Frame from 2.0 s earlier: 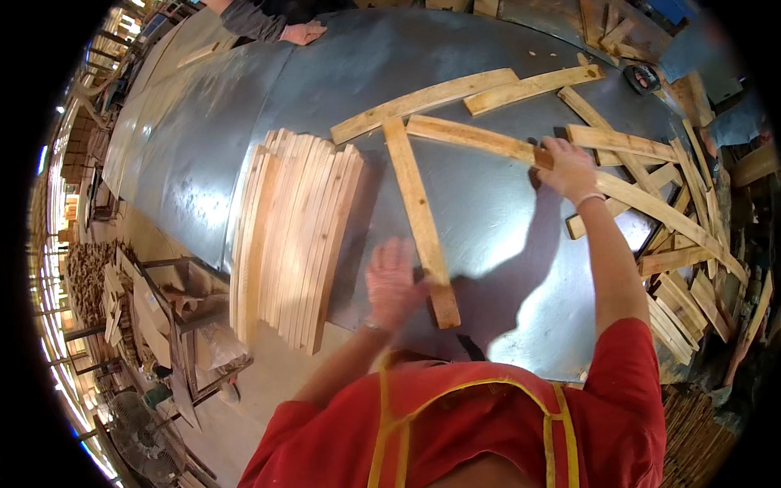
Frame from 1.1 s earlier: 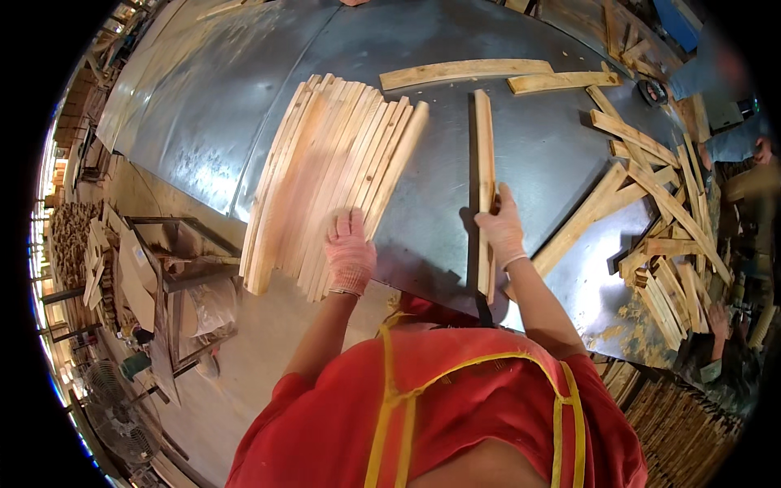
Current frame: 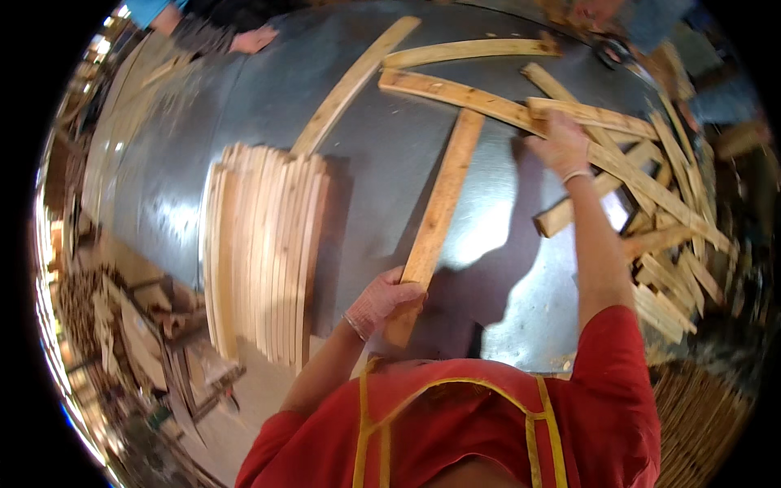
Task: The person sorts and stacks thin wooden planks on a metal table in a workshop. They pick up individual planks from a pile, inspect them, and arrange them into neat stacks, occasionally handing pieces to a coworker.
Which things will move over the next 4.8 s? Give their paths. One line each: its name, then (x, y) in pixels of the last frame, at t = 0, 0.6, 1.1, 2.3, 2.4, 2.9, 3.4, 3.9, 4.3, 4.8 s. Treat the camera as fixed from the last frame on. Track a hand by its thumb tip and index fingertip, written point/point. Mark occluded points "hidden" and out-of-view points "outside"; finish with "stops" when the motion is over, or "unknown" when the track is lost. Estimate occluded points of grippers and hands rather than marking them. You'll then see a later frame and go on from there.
wooden plank: (437, 220) (327, 247) (324, 257) hidden hidden hidden hidden hidden hidden hidden
wooden plank: (470, 99) (410, 210) (319, 265) (327, 259) (327, 259) (327, 259) hidden hidden hidden hidden
wooden plank: (647, 187) (647, 187) (647, 187) (437, 234) (426, 237) (444, 182) (327, 266) stops
wooden plank: hidden hidden hidden (527, 149) (527, 149) (527, 149) (536, 146) (486, 223) (405, 243) (378, 254)
wooden plank: hidden hidden hidden (552, 181) (552, 181) (552, 181) (552, 181) (551, 188) (476, 241) (414, 261)
left hand: (419, 289)/(425, 281) (324, 338)/(303, 318) (331, 325)/(312, 296) (409, 301)/(429, 270) (416, 314)/(410, 274) (378, 337)/(366, 305) (420, 342)/(415, 309) (437, 305)/(443, 294) (377, 348)/(367, 327) (350, 360)/(355, 335)
right hand: (536, 137)/(549, 117) (442, 309)/(438, 285) (399, 271)/(409, 241) (530, 237)/(550, 210) (460, 272)/(480, 238) (431, 254)/(432, 238) (487, 173)/(519, 151) (533, 208)/(561, 188) (454, 286)/(474, 249) (395, 299)/(408, 280)

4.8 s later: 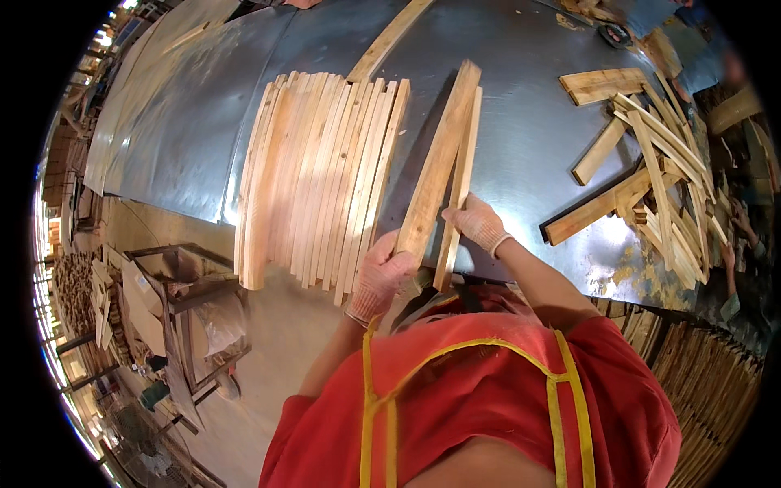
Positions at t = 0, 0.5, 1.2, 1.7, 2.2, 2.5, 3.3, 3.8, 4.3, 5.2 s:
wooden plank: (439, 161) (397, 179) (397, 179) (397, 179) (397, 179) (397, 179) hidden hidden hidden hidden
wooden plank: (461, 187) (516, 135) (641, 109) (706, 95) (712, 65) (715, 53) hidden hidden hidden hidden
wooden plank: (655, 185) (655, 185) (655, 185) (655, 185) (655, 185) (655, 185) (641, 170) (472, 139) (427, 158) (427, 158)
darker wooden plank: (598, 207) (598, 207) (598, 207) (598, 207) (598, 207) (598, 207) (598, 207) (598, 207) (597, 192) (580, 204)
left hand: (413, 257)/(415, 236) (495, 228)/(493, 188) (497, 245)/(495, 207) (502, 270)/(507, 235) (520, 244)/(518, 216) (541, 245)/(539, 230) (551, 228)/(545, 202) (442, 212)/(433, 186) (469, 207)/(469, 167) (537, 227)/(541, 201)
right hand: (446, 216)/(454, 204) (507, 188)/(493, 172) (656, 119)/(626, 127) (712, 113)/(708, 125) (725, 123)/(730, 129) (703, 121)/(714, 110) (613, 133)/(618, 126) (605, 171)/(619, 168) (592, 198)/(596, 199) (637, 117)/(635, 115)

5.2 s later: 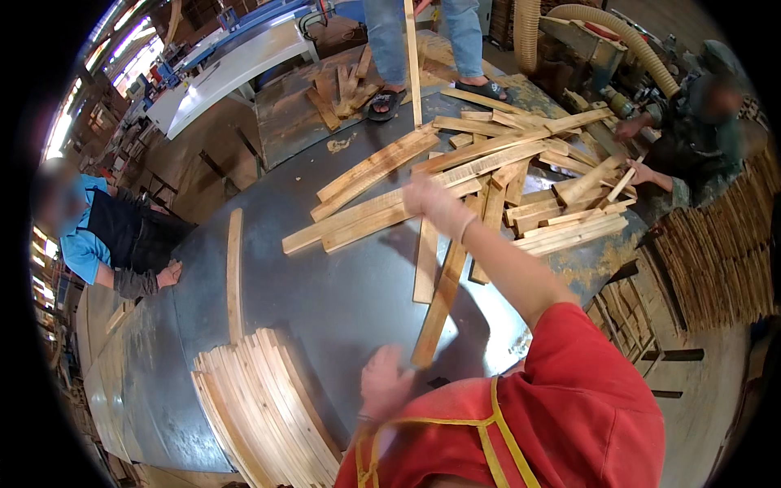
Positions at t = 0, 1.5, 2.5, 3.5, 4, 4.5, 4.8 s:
wooden plank: (478, 167) (412, 263) (348, 324) (321, 395) (321, 395) hidden hidden
wooden plank: (397, 216) (397, 216) (392, 250) (358, 328) (324, 395) (313, 399) (313, 399)
wooden plank: hidden hidden hidden (289, 428) (265, 413) (358, 260) (382, 123)
left hand: (410, 370)/(400, 348) (378, 357)/(362, 345) (379, 402)/(361, 387) (330, 474)/(337, 469) (297, 466)/(300, 454) (377, 394)/(340, 381) (376, 401)/(350, 390)
right hand: (409, 204)/(412, 197) (415, 265)/(395, 256) (409, 254)/(387, 230) (322, 304)/(329, 303) (333, 403)/(333, 393) (373, 333)/(367, 324) (384, 189)/(369, 177)

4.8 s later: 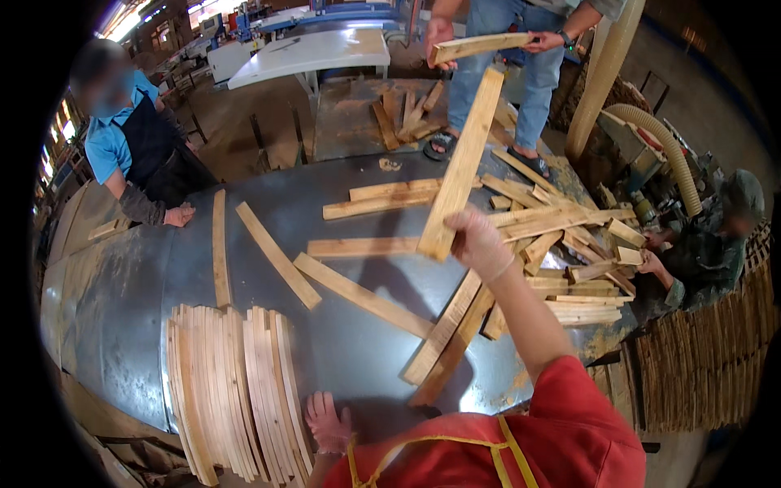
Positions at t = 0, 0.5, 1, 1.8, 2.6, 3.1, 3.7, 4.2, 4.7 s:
wooden plank: (463, 163) (484, 149) (490, 138) (432, 101) stops
wooden plank: (362, 295) (362, 295) (362, 295) (362, 295) (312, 364) (295, 399) (295, 399) (295, 399) hidden
wooden plank: (444, 325) (444, 325) (444, 325) (440, 321) (414, 385) (414, 385) (351, 367) (298, 382) (296, 379)
wooden plank: (500, 315) (500, 315) (500, 315) (500, 315) (500, 315) (500, 315) (477, 337) (368, 371) (304, 372)
left hand: (347, 413)/(327, 394) (347, 409)/(327, 392) (348, 408)/(328, 392) (350, 408)/(330, 391) (331, 387)/(316, 371) (364, 434)/(347, 404) (356, 446)/(345, 425) (338, 434)/(322, 421) (353, 409)/(330, 387)
right hand: (448, 220)/(435, 205) (500, 160)/(474, 151) (505, 147)/(476, 139) (427, 278)/(427, 277) (362, 393)/(359, 367) (497, 332)/(505, 322) (468, 350)/(460, 351) (370, 430)/(368, 424) (451, 365)/(429, 351)

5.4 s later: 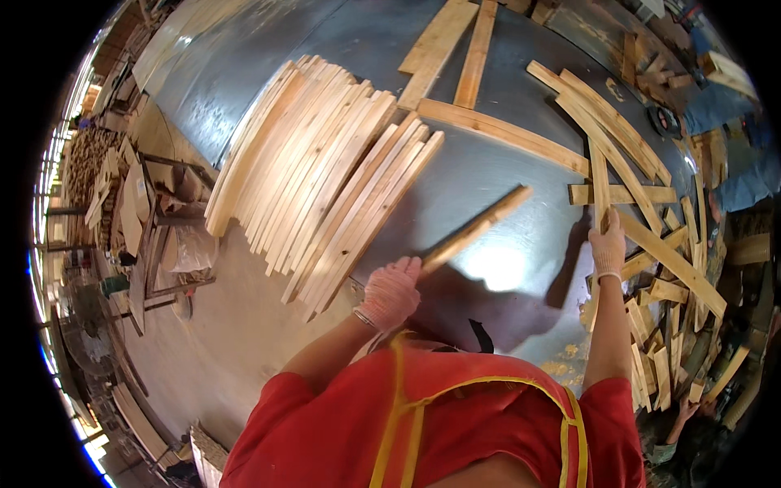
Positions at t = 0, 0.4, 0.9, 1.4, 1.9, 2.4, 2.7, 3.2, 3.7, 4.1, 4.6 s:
wooden plank: (710, 87) (710, 87) (710, 87) (710, 87) (710, 87) (710, 93) (695, 77) (676, 123) (674, 221) (650, 248) (629, 276)
darker wooden plank: (470, 233) (395, 222) (377, 236) hidden hidden hidden hidden hidden hidden hidden hidden
wooden plank: (600, 189) (439, 261) (372, 246) (404, 220) (404, 220) (404, 220) (404, 220) (404, 220) hidden hidden hidden
left hand: (410, 288)/(415, 259) (340, 288)/(330, 264) (303, 301)/(312, 297) (310, 272)/(304, 247) (414, 260)/(415, 233) (480, 264)/(485, 231) (444, 276)/(448, 246) (533, 215)/(530, 169) (585, 236)/(604, 191) (502, 219)/(525, 174) (463, 227)/(473, 225)
right hand: (591, 230)/(608, 209) (452, 253)/(456, 249) (397, 264)/(408, 243) (561, 214)/(558, 205) (661, 135)/(655, 130) (683, 88)/(697, 121) (686, 70)/(710, 108) (708, 103)/(703, 108) (712, 202)/(696, 188) (680, 241)/(682, 208) (654, 285)/(661, 265)

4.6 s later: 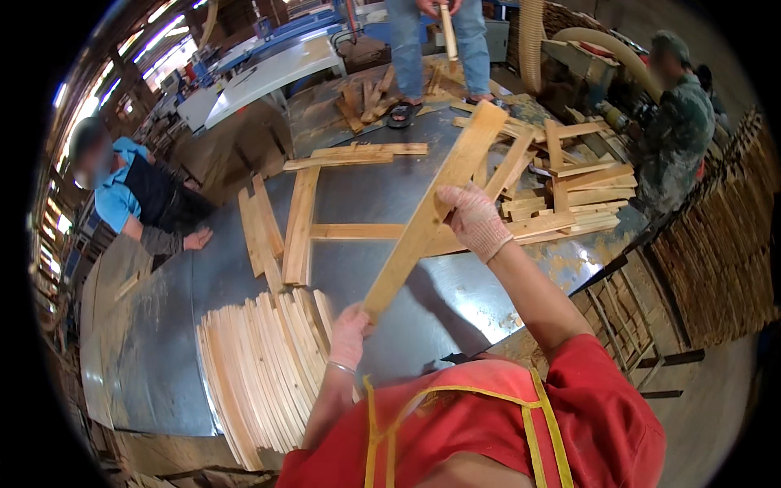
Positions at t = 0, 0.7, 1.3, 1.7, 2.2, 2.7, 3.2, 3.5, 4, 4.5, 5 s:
wooden plank: (433, 207) (417, 239) (404, 206) (455, 200) (575, 189) (623, 175) (612, 175) (636, 177) (636, 175) (635, 181) (614, 165)
left hand: (364, 310)/(369, 304) (367, 269)/(405, 272) (420, 300)/(414, 295) (447, 328)/(435, 298) (479, 318)/(467, 300) (521, 283)/(511, 278) (609, 128)/(603, 137) (615, 142)/(607, 147) (560, 223)/(554, 231) (541, 272)/(535, 271) (544, 272)/(533, 272)
right hand: (437, 190)/(435, 179) (422, 237)/(408, 216) (419, 262)/(413, 242) (462, 271)/(450, 240) (572, 222)/(565, 213) (622, 202)/(612, 205) (605, 227)/(600, 225) (633, 207)/(622, 211) (636, 198)/(624, 203) (637, 200)/(623, 195) (615, 180)/(611, 183)

